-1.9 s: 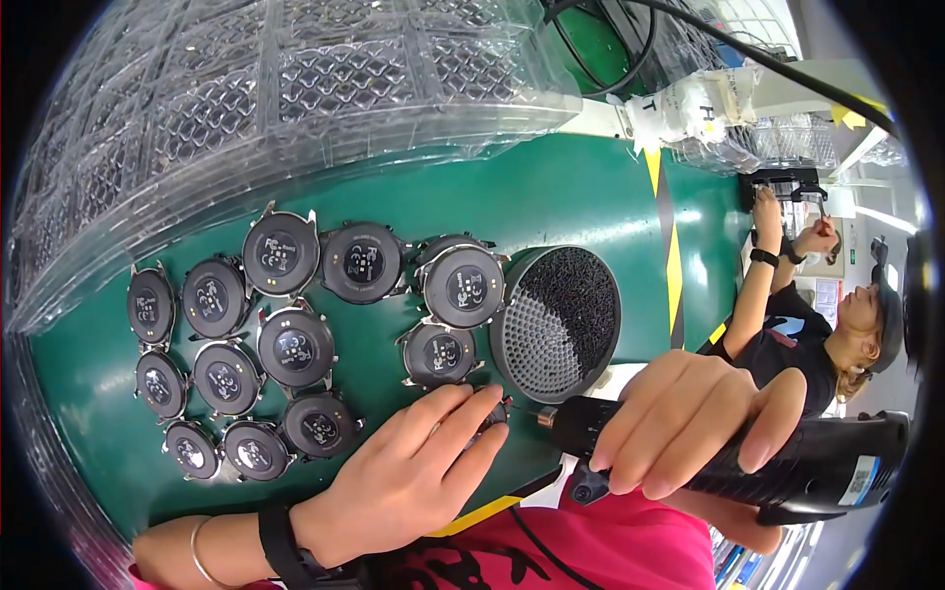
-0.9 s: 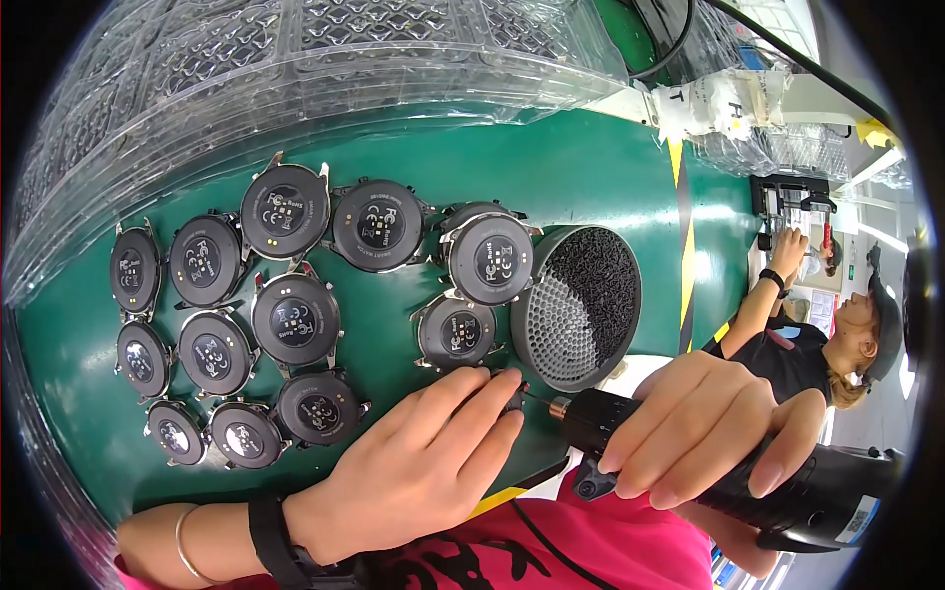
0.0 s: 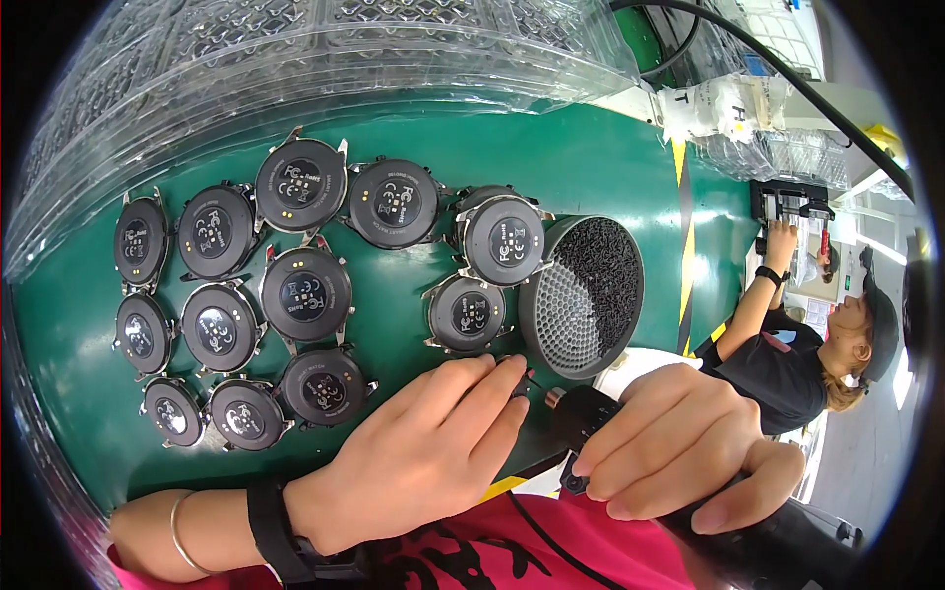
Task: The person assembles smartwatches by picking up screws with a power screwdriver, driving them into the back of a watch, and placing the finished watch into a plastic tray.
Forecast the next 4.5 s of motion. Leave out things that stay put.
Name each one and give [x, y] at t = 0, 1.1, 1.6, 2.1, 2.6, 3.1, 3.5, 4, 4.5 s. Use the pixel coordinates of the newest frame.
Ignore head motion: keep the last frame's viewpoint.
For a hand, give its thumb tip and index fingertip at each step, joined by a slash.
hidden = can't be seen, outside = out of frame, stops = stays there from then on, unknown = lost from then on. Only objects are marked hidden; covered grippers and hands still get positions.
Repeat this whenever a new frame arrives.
black power screwdriver: [709, 494] [760, 450] [761, 450] [744, 438] [744, 422] [745, 419] [747, 413] [743, 411] [769, 392]
black smartwatch body: [502, 383] [427, 484] stops
silver-rimmed smartwatch body: [505, 240] [505, 240] [575, 160] [670, 55] outside stops
black smartwatch body: hidden hidden hidden hidden [264, 16] [248, 32] stops
black smartwatch body: hidden hidden hidden hidden outside [107, 79] stops
silver-rimmed smartwatch body: [467, 313] [467, 313] [411, 248] [312, 132] [202, 1] hidden hidden hidden hidden
left hand: [485, 438]/[515, 399] [442, 364]/[526, 307] [470, 284]/[564, 217] [612, 111]/[660, 41] [249, 82]/outside [64, 193]/[75, 99] [303, 153]/outside [402, 279]/[508, 81] [366, 383]/[402, 239]
right hand: [705, 543]/[716, 515] [705, 561]/[732, 413] [685, 557]/[716, 418] [661, 546]/[699, 416] [677, 531]/[692, 387] [682, 527]/[697, 381] [670, 527]/[701, 378] [659, 526]/[697, 372] [705, 514]/[707, 350]

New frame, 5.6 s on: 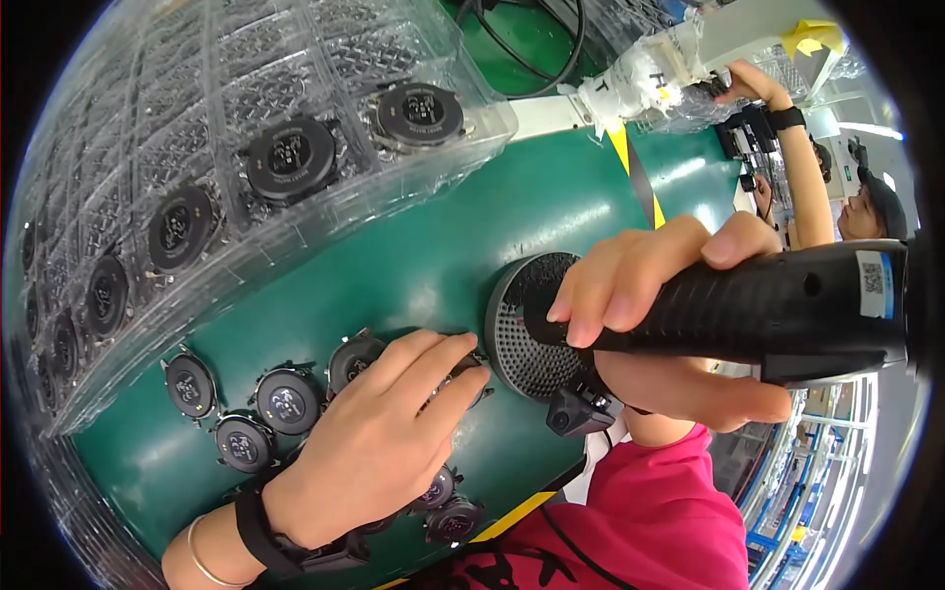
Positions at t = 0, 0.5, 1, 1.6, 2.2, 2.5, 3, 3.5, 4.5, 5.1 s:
black power screwdriver: [723, 310] [689, 326] [656, 363] [671, 366] [666, 334] [679, 342] [649, 386] [645, 389] [653, 355] [648, 372]
right hand: [782, 457]/[719, 230] [793, 494]/[747, 229] [747, 543]/[744, 272] [769, 507]/[760, 273] [776, 506]/[741, 242] [786, 508]/[782, 280] [756, 464]/[726, 364] [746, 505]/[713, 322] [779, 510]/[742, 231] [730, 546]/[740, 298]

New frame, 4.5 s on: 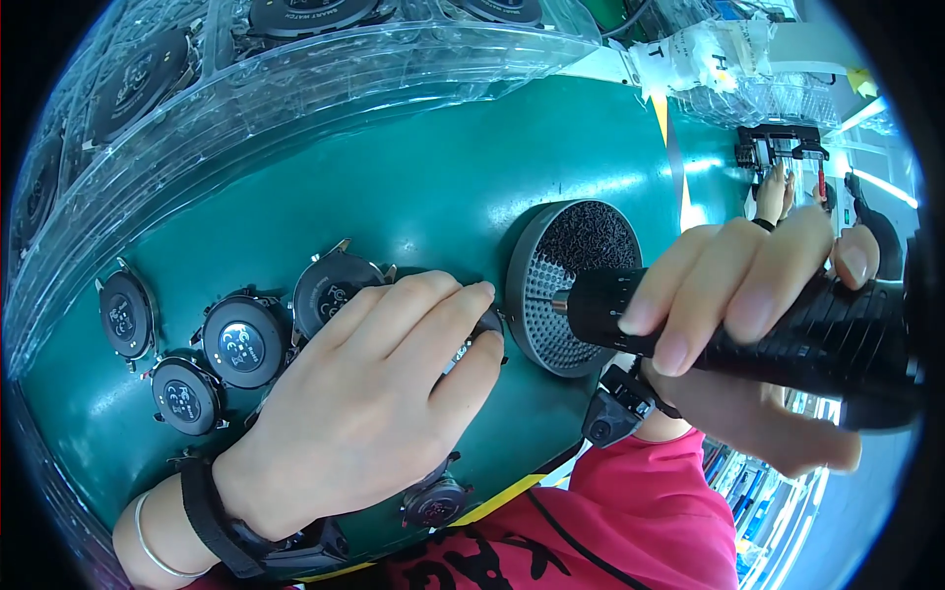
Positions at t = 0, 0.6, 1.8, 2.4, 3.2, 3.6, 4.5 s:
black power screwdriver: [738, 332] [734, 351] [730, 351] [715, 360] [745, 313] [734, 308] [727, 365]
black smartwatch body: [475, 324] [489, 330] [495, 343] [495, 343] [468, 317] stops
left hand: [437, 383]/[485, 345] [456, 385]/[492, 339] [470, 393]/[511, 306] [462, 384]/[504, 301] [450, 375]/[491, 329] [438, 372]/[493, 324] [438, 367]/[491, 318]
right hand: [830, 515]/[858, 214] [785, 552]/[857, 281] [793, 539]/[854, 292] [768, 571]/[858, 316] [816, 512]/[840, 235] [815, 491]/[838, 239] [811, 518]/[866, 283]

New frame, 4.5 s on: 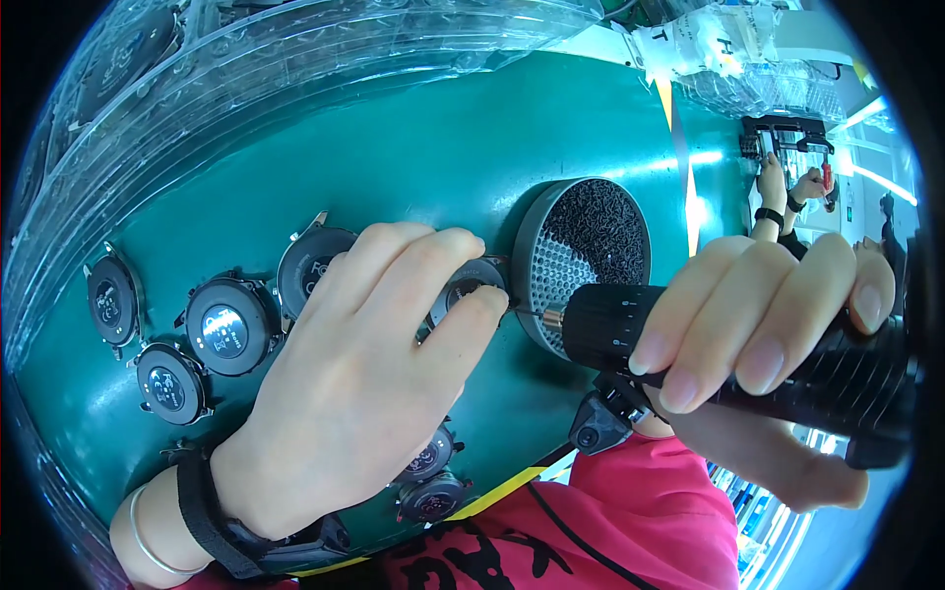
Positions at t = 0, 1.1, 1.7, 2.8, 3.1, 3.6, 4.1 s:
black power screwdriver: [738, 354] [782, 325] [765, 319] [743, 357] [738, 372] [724, 385] [765, 331]
black smartwatch body: [470, 295] [460, 210] stops
silver-rimmed smartwatch body with red button: hidden [418, 367] [482, 336] [482, 338] [486, 341] [480, 339] [469, 360]
left hand: [435, 354]/[490, 301] [397, 431]/[468, 351] [418, 393]/[483, 317] [434, 389]/[497, 357] [436, 391]/[500, 359] [436, 395]/[490, 359] [437, 418]/[491, 372]
right hand: [821, 517]/[880, 270] [858, 486]/[893, 266] [840, 526]/[883, 305] [815, 563]/[855, 355] [807, 550]/[853, 383] [830, 540]/[890, 345] [821, 548]/[896, 286]

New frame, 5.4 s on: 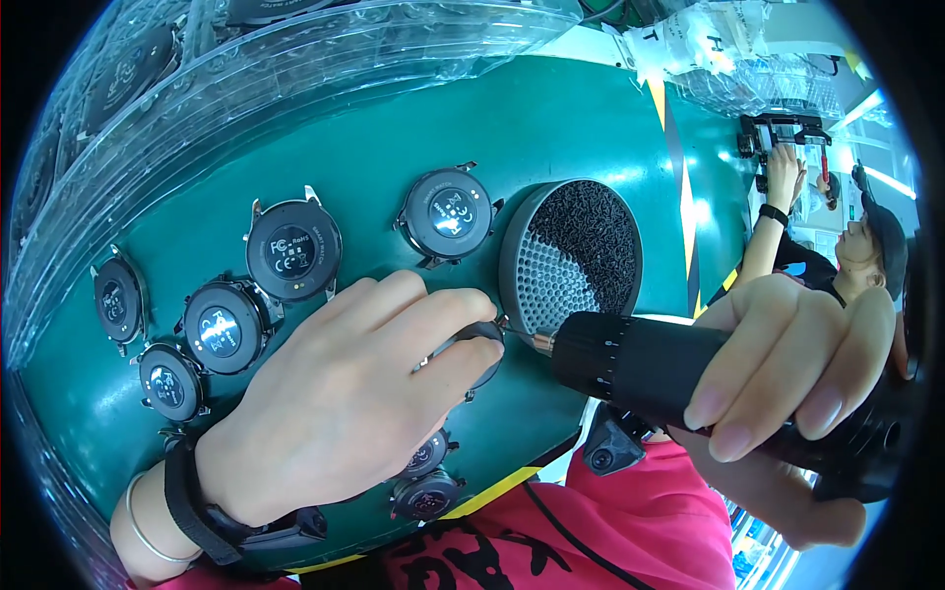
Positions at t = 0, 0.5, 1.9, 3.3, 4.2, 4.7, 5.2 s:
black power screwdriver: [723, 383] [703, 403] [731, 228] [732, 215] [680, 168] [734, 223] [757, 282]
right hand: outside/[855, 449] outside/[834, 408] [871, 255]/[822, 139] [861, 239]/[792, 120] [790, 135]/[721, 89] [865, 238]/[794, 120] [882, 403]/[869, 190]

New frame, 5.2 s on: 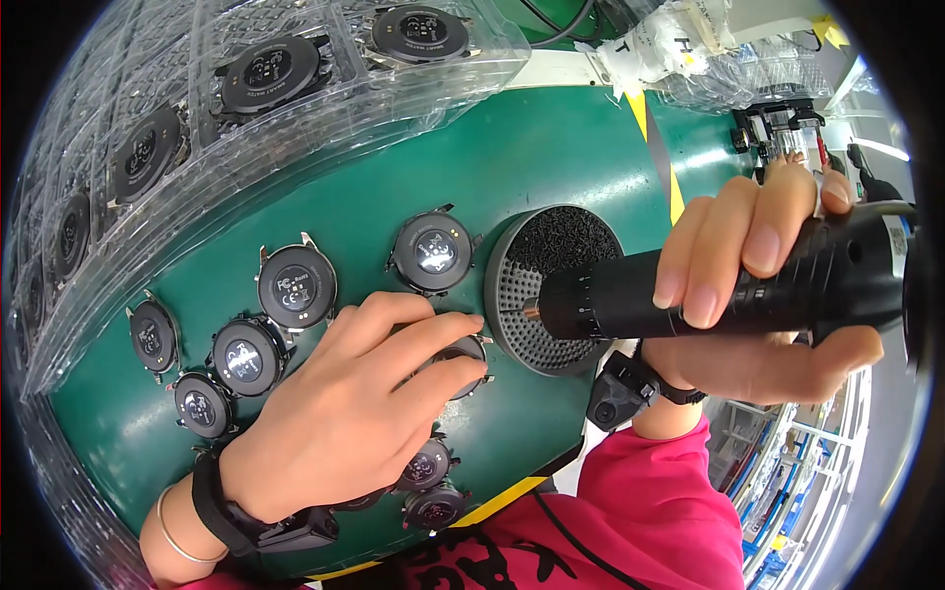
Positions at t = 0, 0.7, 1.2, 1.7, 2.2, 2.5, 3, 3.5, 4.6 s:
black power screwdriver: [716, 288] [709, 355] [698, 378] [699, 373] [699, 371] [694, 368] [687, 372] [657, 403] [695, 382]
silver-rimmed smartwatch body with red button: [455, 364] [460, 359] [463, 358] hidden hidden hidden [469, 350] [463, 354] [467, 363]
right hand: [870, 398]/[833, 173] [823, 516]/[863, 272] [773, 572]/[870, 322] [778, 564]/[869, 330] [764, 560]/[844, 337] [751, 571]/[847, 337] [740, 562]/[840, 355] outside/[853, 419] [774, 539]/[890, 276]

